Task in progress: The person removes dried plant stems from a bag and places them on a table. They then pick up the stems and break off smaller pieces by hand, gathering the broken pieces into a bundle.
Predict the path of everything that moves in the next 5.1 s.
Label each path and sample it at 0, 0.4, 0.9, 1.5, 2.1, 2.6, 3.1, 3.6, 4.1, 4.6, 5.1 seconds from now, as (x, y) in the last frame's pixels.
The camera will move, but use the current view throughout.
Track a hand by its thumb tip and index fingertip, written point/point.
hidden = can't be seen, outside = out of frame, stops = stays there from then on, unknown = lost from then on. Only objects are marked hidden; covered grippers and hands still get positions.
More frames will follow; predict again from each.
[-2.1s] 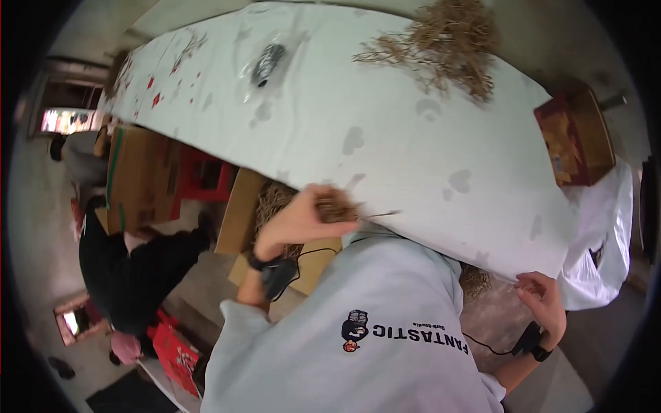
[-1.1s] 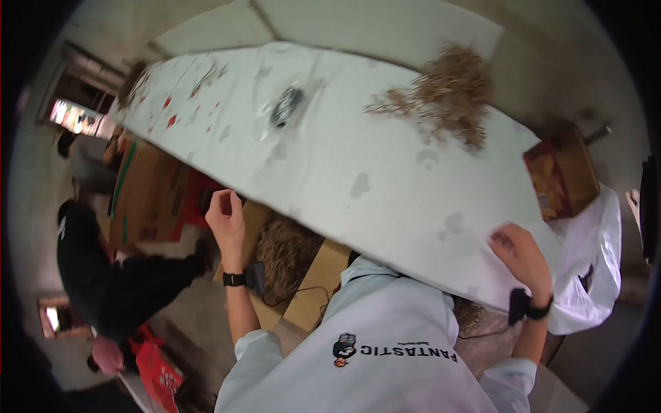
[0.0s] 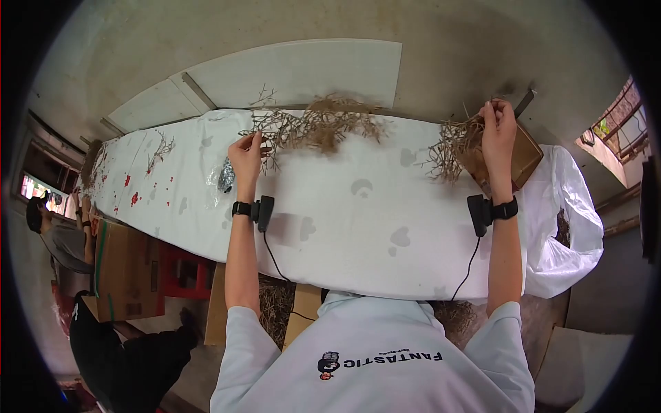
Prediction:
small branching clump of dried stems: (452, 147) (422, 178) (408, 216) (432, 177) (415, 211) (400, 220) (395, 225) (391, 240) (390, 213) (393, 210) (392, 216)
left hand: (263, 133)/(265, 134) (342, 138)/(332, 126) (392, 198)/(389, 195) (406, 178)/(399, 177) (384, 194)/(381, 198) (388, 217)/(381, 205) (380, 225)/(382, 214) (373, 223)/(378, 216) (369, 235)/(379, 216) (373, 246)/(371, 234) (367, 247)/(365, 247)
right hand: (486, 104)/(486, 104) (448, 120)/(444, 121) (422, 189)/(414, 174) (436, 195)/(444, 170) (441, 212)/(444, 196) (410, 237)/(418, 220) (408, 250)/(416, 227) (396, 256)/(392, 235) (403, 245)/(409, 234) (400, 246)/(411, 240) (405, 255)/(406, 258)

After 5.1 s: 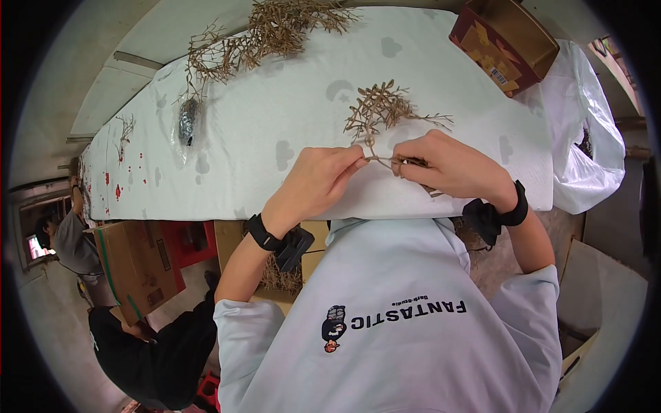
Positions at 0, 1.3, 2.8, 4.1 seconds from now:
small branching clump of dried stems: (380, 118) (368, 111) (369, 104) (369, 112)
left hand: (355, 164)/(353, 164) (367, 138)/(355, 134) (366, 154)/(331, 150) (346, 142)/(331, 144)
right hand: (406, 167)/(410, 171) (376, 124)/(364, 127) (380, 118)/(378, 114) (366, 158)/(370, 161)

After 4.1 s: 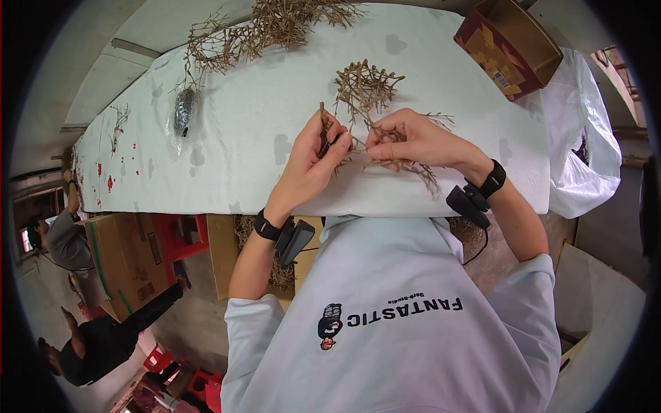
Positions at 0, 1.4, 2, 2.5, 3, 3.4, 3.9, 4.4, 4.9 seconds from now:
small branching clump of dried stems: (374, 108) (387, 94) (404, 100) (420, 90) (418, 88) (422, 80) (427, 78) (414, 71) (456, 56)
bundle of short dried stem pieces: (325, 134) (335, 143) (336, 153) (293, 143) (341, 119) (330, 120) (337, 131) (341, 159) (307, 197)
left hand: (349, 137)/(334, 139) (368, 147)/(354, 133) (331, 150)/(333, 146) (322, 139)/(314, 143) (376, 122)/(370, 109) (355, 117)/(338, 133) (358, 127)/(341, 139) (356, 162)/(345, 165) (328, 199)/(311, 215)
right hand: (369, 155)/(373, 158) (376, 108)/(377, 120) (413, 103)/(410, 117) (426, 72)/(402, 69) (390, 87)/(369, 85) (392, 83)/(382, 89) (406, 81)/(397, 97) (394, 77)/(389, 88) (455, 48)/(443, 60)

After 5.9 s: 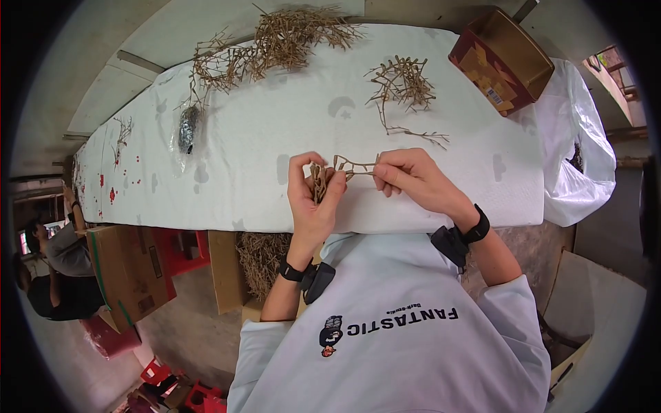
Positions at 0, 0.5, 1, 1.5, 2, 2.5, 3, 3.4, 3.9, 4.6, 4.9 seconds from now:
small branching clump of dried stems: (402, 84) (402, 84) (402, 84) (402, 84) (402, 84) (402, 84) (395, 77) (392, 78) (400, 100) (403, 169) (416, 190)
bundle of short dried stem pieces: (319, 182) (329, 177) (286, 187) (344, 170) (372, 173) (332, 163) (328, 135) (322, 86) (348, 92) (347, 110) (359, 127)
left hand: (343, 171)/(332, 180) (349, 177)/(346, 182) (306, 190)/(309, 185) (359, 178)/(356, 174) (395, 173)/(386, 175) (350, 147)/(350, 155) (352, 131)/(341, 140) (359, 93)/(344, 92) (379, 104)/(367, 97) (375, 129)/(357, 118) (375, 141)/(359, 133)
right hand: (376, 172)/(377, 188) (387, 200)/(391, 200) (444, 187)/(438, 186) (506, 255)/(512, 245) (440, 150)/(442, 143) (391, 133)/(397, 127) (391, 103)/(399, 99) (386, 97)/(388, 95) (422, 111)/(423, 91) (402, 138)/(400, 132) (401, 159)/(398, 151)

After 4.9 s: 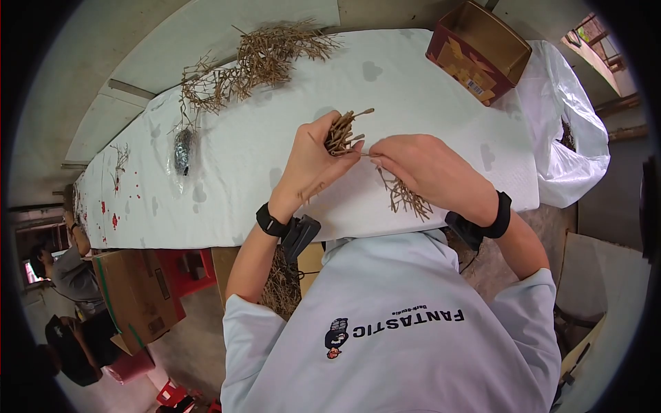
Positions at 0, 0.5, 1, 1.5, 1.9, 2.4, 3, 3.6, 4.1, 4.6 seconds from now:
small branching clump of dried stems: (403, 188) (411, 170) (381, 169) (382, 185) (389, 179) (395, 186) (394, 186) (393, 197) (394, 163) (386, 156)
bundle of short dried stem pieces: (341, 134) (275, 133) (327, 153) (344, 169) (350, 173) (356, 187) (352, 187) (350, 190) (316, 164) (345, 166)
left hand: (358, 146)/(342, 140) (296, 130)/(286, 130) (361, 158)/(355, 158) (366, 179)/(364, 170) (368, 184)/(365, 174) (361, 195)/(356, 188) (367, 198)/(363, 190) (336, 187)/(340, 178) (339, 167)/(331, 166) (372, 168)/(373, 166)
right hand: (383, 160)/(380, 152) (400, 152)/(398, 165) (378, 144)/(372, 152) (377, 162)/(373, 168) (374, 178)/(377, 172) (387, 197)/(383, 192) (378, 196)/(386, 201) (391, 203)/(406, 210) (379, 156)/(378, 169) (371, 150)/(369, 156)

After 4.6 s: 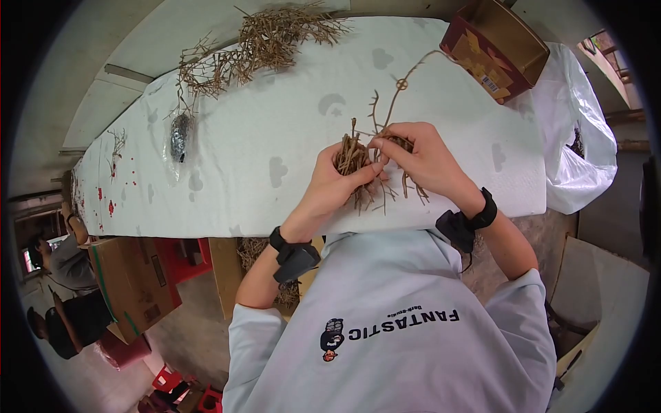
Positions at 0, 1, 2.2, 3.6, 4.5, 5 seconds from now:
small branching clump of dried stems: (395, 150) (409, 119) (398, 126) (486, 89) (405, 154) (451, 96)
bundle of short dried stem pieces: (351, 159) (319, 168) (295, 153) (317, 185) (355, 180) (316, 151)
left hand: (380, 163)/(381, 160) (349, 159)/(342, 164) (308, 132)/(299, 138) (345, 190)/(321, 189) (371, 194)/(369, 183) (342, 157)/(341, 156)
right hand: (380, 143)/(377, 150) (395, 95)/(382, 113) (388, 113)/(376, 115) (459, 86)/(452, 90) (399, 173)/(411, 184) (472, 77)/(431, 79)

